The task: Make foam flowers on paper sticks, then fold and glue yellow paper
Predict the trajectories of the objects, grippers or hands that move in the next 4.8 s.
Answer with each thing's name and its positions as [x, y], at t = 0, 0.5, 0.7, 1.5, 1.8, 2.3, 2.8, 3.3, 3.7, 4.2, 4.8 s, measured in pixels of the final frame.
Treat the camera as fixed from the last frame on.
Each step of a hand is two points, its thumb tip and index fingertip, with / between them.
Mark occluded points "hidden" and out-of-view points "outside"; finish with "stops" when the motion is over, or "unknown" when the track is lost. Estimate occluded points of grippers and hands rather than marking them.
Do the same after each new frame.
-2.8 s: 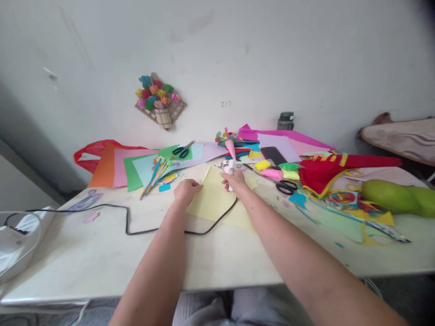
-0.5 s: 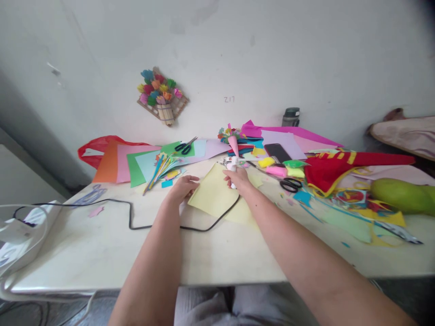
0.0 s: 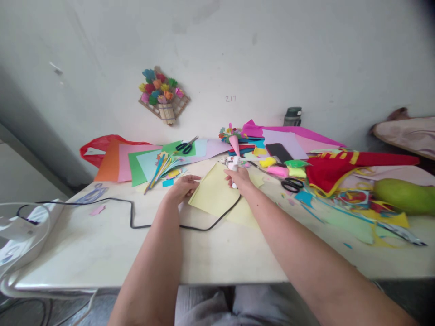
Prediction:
left hand: [201, 185]/[200, 180] [201, 186]/[201, 180] [202, 186]/[202, 181] [199, 186]/[201, 186] [200, 186]/[201, 186] [202, 185]/[201, 186] [203, 186]/[201, 183] [204, 185]/[201, 186] [200, 186]/[201, 186] [201, 186]/[205, 182] [206, 185]/[209, 183]

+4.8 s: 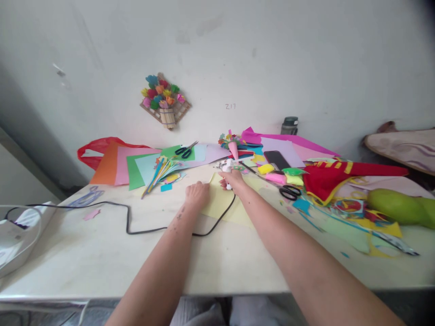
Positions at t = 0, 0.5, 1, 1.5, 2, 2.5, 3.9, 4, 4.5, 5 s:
left hand: [205, 190]/[208, 189] [207, 185]/[208, 183] [210, 182]/[212, 179] [209, 180]/[213, 175] [211, 180]/[214, 180] [210, 180]/[213, 181] [209, 182]/[214, 181] [207, 183]/[212, 180] [203, 188]/[204, 188] [202, 186]/[204, 188]

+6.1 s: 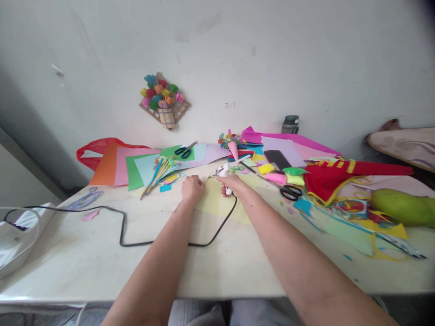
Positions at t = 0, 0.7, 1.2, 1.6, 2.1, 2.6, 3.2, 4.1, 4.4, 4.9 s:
left hand: [202, 184]/[202, 186] [197, 194]/[196, 193] [195, 191]/[195, 190] [195, 190]/[196, 190] [195, 190]/[196, 190] [196, 188]/[195, 189] [196, 190]/[193, 190] [192, 191]/[192, 191] [192, 189]/[193, 189] [191, 193]/[189, 192]

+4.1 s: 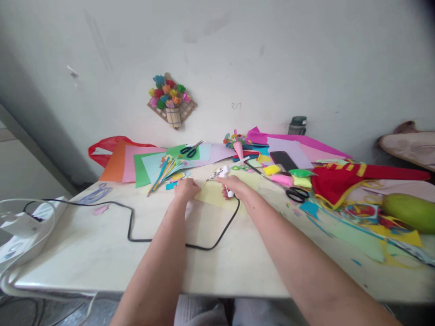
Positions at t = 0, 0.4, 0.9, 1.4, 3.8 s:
right hand: [216, 178]/[222, 184] [213, 178]/[222, 185] [214, 180]/[222, 186] [216, 176]/[221, 185] [207, 180]/[216, 190]

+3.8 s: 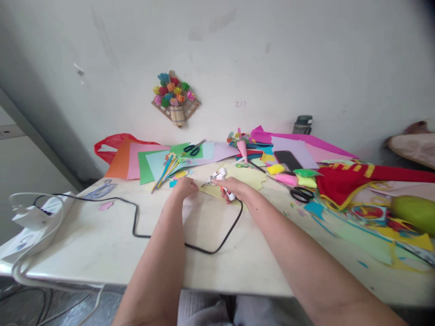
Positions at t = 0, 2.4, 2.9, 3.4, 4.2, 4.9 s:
white hot glue gun: [220, 175] [221, 175] [223, 174] [230, 171] [231, 171] [225, 173]
right hand: [211, 178]/[219, 188] [212, 178]/[221, 189] [213, 177]/[222, 187] [222, 173]/[226, 182] [222, 172]/[226, 182] [216, 177]/[223, 185]

